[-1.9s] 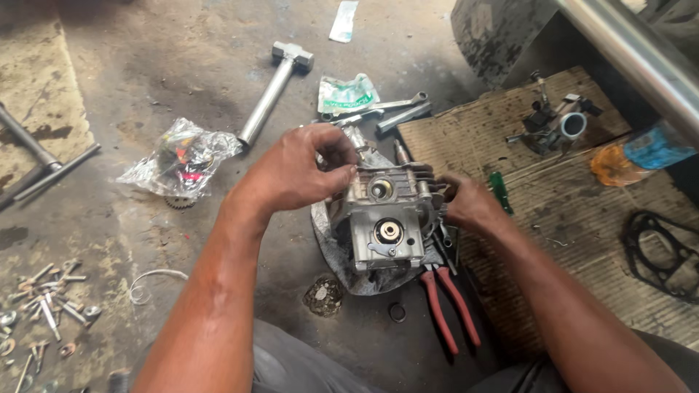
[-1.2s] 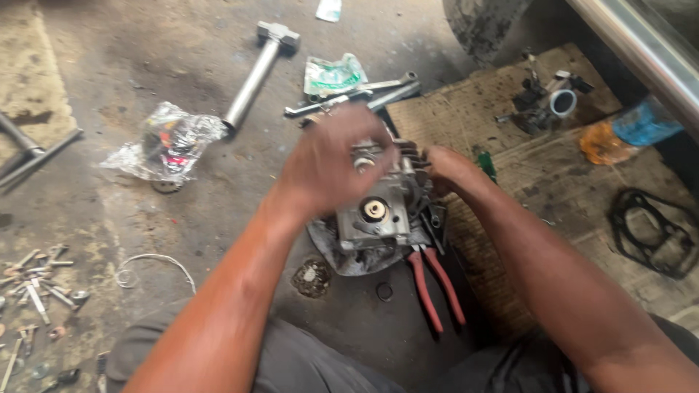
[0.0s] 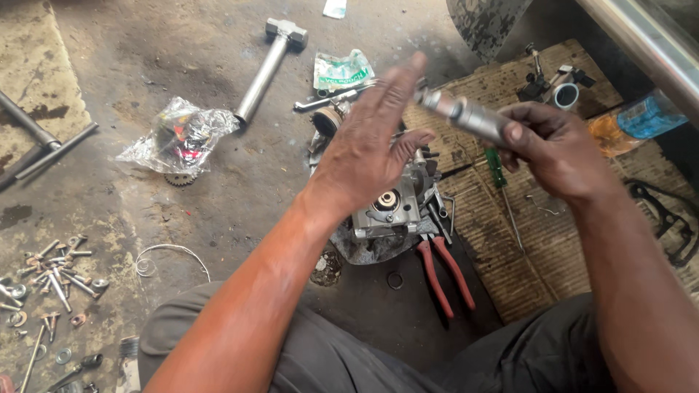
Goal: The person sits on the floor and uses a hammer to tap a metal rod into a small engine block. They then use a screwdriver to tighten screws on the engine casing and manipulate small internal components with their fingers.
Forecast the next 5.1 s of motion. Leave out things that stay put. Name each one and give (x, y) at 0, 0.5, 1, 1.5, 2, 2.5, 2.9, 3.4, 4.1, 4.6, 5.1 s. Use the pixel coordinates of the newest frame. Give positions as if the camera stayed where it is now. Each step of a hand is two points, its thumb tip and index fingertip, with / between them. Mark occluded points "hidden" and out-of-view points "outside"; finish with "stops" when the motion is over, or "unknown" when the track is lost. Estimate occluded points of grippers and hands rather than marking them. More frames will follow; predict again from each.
thick metal rod: (472, 117) (431, 152) (408, 155) (406, 173) (409, 175) (406, 185) (418, 162) (483, 160) (421, 135) (417, 165) (418, 155)
steel hammer: (268, 66) (268, 66) (268, 66) (268, 66) (268, 66) (268, 66) (268, 66) (292, 66) (619, 143) (600, 129) (629, 107)
left hand: (431, 134)/(433, 71) (390, 208)/(398, 192) (383, 210)/(399, 193) (390, 221)/(397, 194) (362, 228)/(381, 199) (418, 221)/(408, 176) (443, 171)/(437, 136) (499, 187)/(491, 149) (448, 164)/(427, 154) (435, 187)/(421, 175) (426, 187)/(408, 187)
right hand: (498, 127)/(492, 134) (437, 152)/(442, 92) (408, 157)/(396, 90) (415, 179)/(383, 140) (418, 190)/(381, 141) (410, 198)/(384, 141) (251, 20)/(289, 31) (255, 98)/(283, 90) (583, 26)/(539, 43) (528, 40)/(512, 56) (479, 124)/(499, 102)

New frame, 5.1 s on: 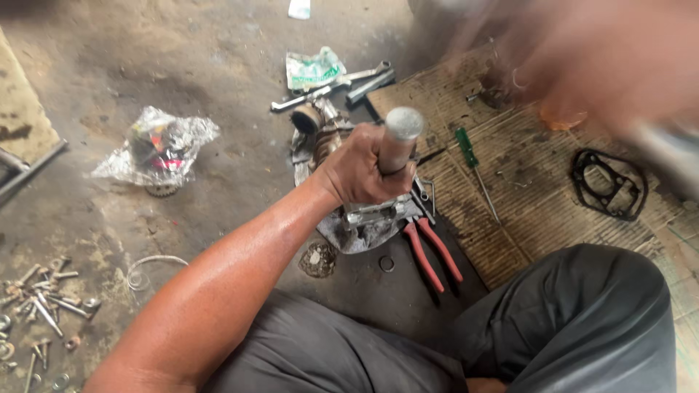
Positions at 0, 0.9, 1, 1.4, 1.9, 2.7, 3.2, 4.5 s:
thick metal rod: (398, 144) (423, 175) (426, 190) (431, 206) (427, 206) (473, 220) (456, 197) (452, 216)
steel hammer: (579, 82) (424, 107) (431, 131) (591, 103) (465, 233) (458, 217) (596, 279) (678, 300)
left hand: (408, 173)/(391, 175) (459, 182)/(444, 166) (460, 200)/(453, 182) (470, 206)/(446, 211) (460, 209)/(440, 207) (479, 252)/(495, 224) (467, 226)/(462, 217) (462, 233)/(459, 220)
right hand: (452, 108)/(467, 87) (432, 171)/(434, 110) (437, 187)/(432, 128) (475, 197)/(488, 159) (437, 200)/(438, 214) (438, 191)/(436, 195) (551, 251)/(562, 243) (593, 270)/(582, 267)

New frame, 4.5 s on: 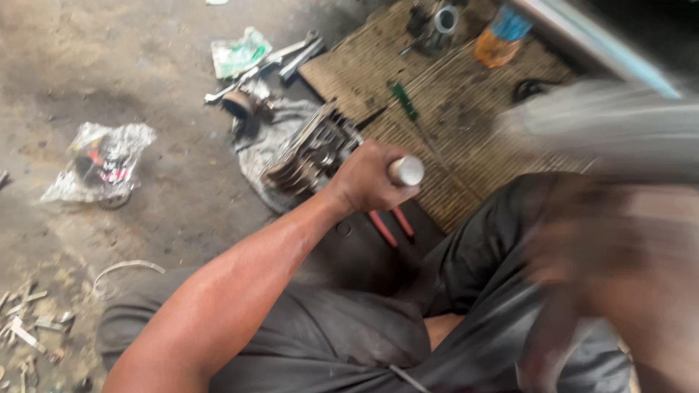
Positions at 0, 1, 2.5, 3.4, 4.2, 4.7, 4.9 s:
thick metal rod: (401, 172) (402, 178) (396, 176) (391, 163) (395, 186) stops
steel hammer: (590, 207) (490, 222) (601, 172) (450, 179) (479, 195) (606, 191) (516, 209)
left hand: (413, 187)/(408, 175) (405, 204)/(406, 193) (409, 193)/(404, 184) (398, 193)/(415, 163) (409, 197)/(408, 175) (406, 199)/(401, 188) (398, 207)/(403, 193)
right hand: (512, 195)/(513, 195) (485, 206)/(478, 212) (495, 179)/(499, 190) (409, 184)/(429, 149) (463, 198)/(479, 193) (440, 216)/(455, 194) (449, 210)/(470, 181)

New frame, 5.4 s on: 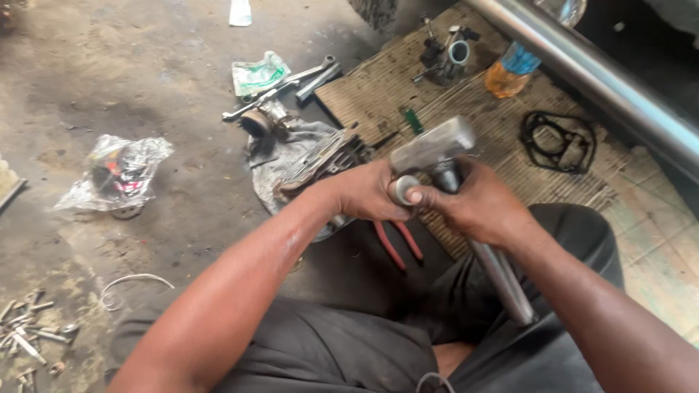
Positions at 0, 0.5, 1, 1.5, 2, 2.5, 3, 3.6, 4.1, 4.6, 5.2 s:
thick metal rod: (402, 190) (399, 199) (402, 201) (405, 194) (393, 195) (398, 200) (401, 204) (401, 153) (401, 127) (407, 143) (386, 131)
steel hammer: (461, 202) (652, 189) (474, 238) (629, 218) (467, 187) (633, 213) (538, 229) (542, 173) (515, 195) stops
left hand: (413, 218)/(416, 201) (428, 192)/(410, 199) (415, 211)/(410, 200) (421, 213)/(411, 209) (414, 214)/(410, 189) (423, 205)/(413, 201) (408, 216)/(410, 202) (424, 171)/(415, 158) (397, 147)/(378, 131) (349, 194)/(329, 148) (342, 199)/(332, 140)
right hand: (422, 207)/(448, 179) (508, 223)/(521, 208) (441, 232)/(459, 225) (444, 242)/(460, 237) (424, 213)/(450, 179) (443, 239)/(474, 206) (459, 227)/(476, 228) (506, 206)/(495, 186) (440, 138)/(433, 168) (419, 165)/(430, 152) (356, 207)/(361, 182)

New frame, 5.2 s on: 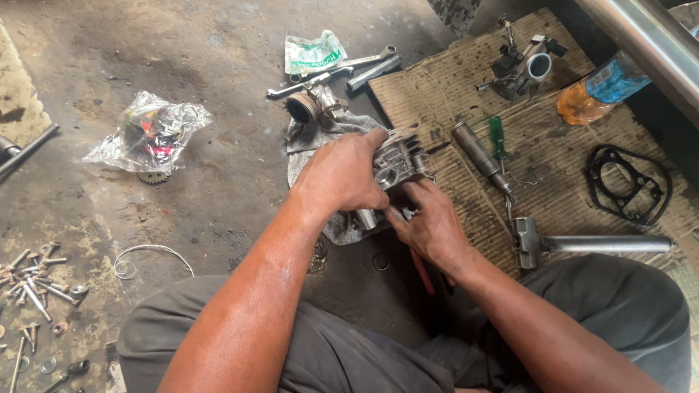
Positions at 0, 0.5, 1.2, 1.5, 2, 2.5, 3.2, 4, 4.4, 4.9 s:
aluminium engine cylinder head: (377, 177) (353, 148) (353, 181) stops
green-handled screwdriver: (500, 158) (500, 158) (500, 158) (500, 158) (506, 149) (419, 103) (318, 138) (304, 171) (326, 157) (473, 128)
left hand: (377, 204)/(377, 139) (338, 164)/(326, 114) (344, 182)/(356, 130) (342, 180)/(354, 125) (346, 180)/(360, 132) (362, 178)/(383, 143) (368, 173)/(383, 142) (382, 168)/(363, 134) (385, 170)/(365, 138) (362, 172)/(310, 126)
right hand: (388, 213)/(398, 188) (420, 184)/(434, 159) (376, 220)/(385, 207) (471, 155)/(478, 143) (495, 134)/(515, 110) (471, 68)/outside (418, 83)/(448, 17) (419, 38)/(425, 117) (405, 52)/(438, 104) (465, 125)/(462, 120)

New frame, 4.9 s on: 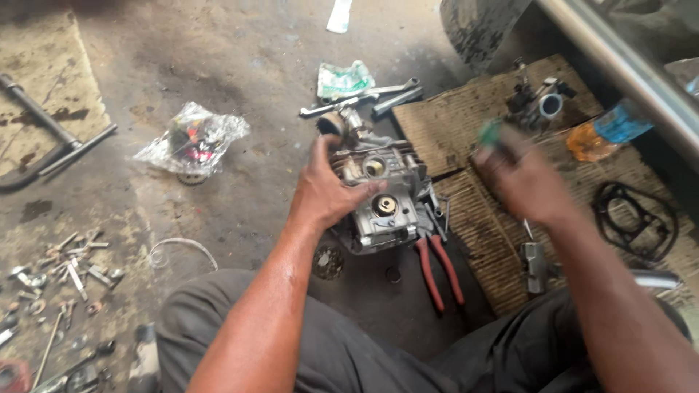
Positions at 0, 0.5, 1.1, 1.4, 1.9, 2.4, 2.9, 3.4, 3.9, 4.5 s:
aluminium engine cylinder head: (379, 194) (403, 176) (375, 183) (375, 183) (375, 183) (379, 186) (376, 179) stops
green-handled screwdriver: (488, 153) (466, 242) stops
flat steel spanner: (337, 105) (337, 105) (337, 105) (337, 105) (368, 86) (396, 122) (437, 174) (418, 191) stops
left hand: (381, 188)/(336, 144) (399, 161)/(373, 151) (402, 103)/(380, 102) (322, 103)/(326, 108) (346, 102)/(343, 102) (368, 214)/(372, 136) (385, 203)/(347, 141) (387, 211)/(340, 143) stops
right hand: (480, 152)/(477, 148) (425, 170)/(437, 151) (414, 224)/(429, 229) (405, 132)/(407, 123) (394, 93)/(393, 93) (482, 162)/(487, 157) (408, 185)/(409, 171) (399, 196)/(401, 186) stops

